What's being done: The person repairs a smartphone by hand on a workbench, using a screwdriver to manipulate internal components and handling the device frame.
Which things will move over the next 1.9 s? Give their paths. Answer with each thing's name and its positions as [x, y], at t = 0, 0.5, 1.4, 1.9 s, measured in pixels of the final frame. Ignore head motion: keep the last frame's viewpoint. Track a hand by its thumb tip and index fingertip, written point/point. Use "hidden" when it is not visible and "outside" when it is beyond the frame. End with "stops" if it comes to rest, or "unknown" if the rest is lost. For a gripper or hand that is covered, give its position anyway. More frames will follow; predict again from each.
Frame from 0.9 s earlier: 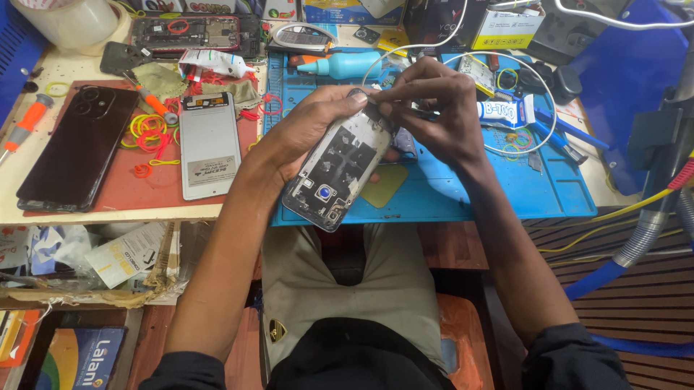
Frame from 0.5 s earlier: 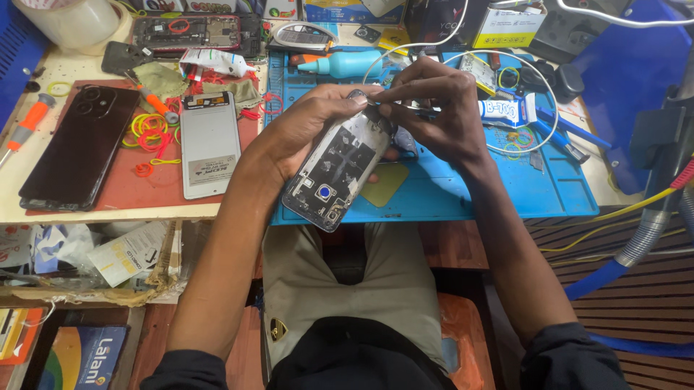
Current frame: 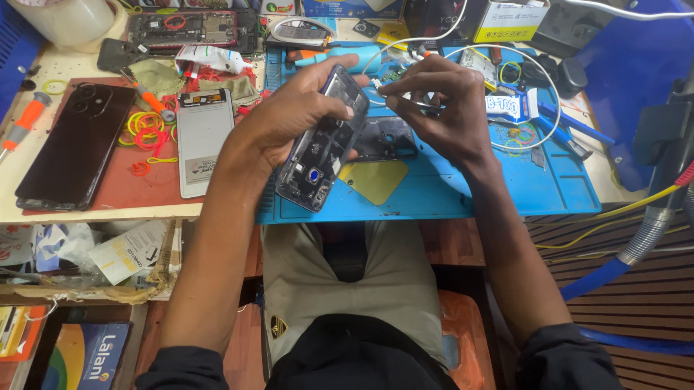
opened smartphone with exposed internals: [322, 141] [308, 133] [305, 137] [316, 128]
small silvery phone part: hidden [391, 142] [376, 147] [413, 74]
left hand: [348, 110]/[357, 62] [341, 91]/[339, 56] [340, 80]/[336, 60] [309, 28]/[350, 61]
right hand: [392, 103]/[386, 87] [379, 163]/[370, 150] [369, 161]/[358, 151] [437, 101]/[420, 76]

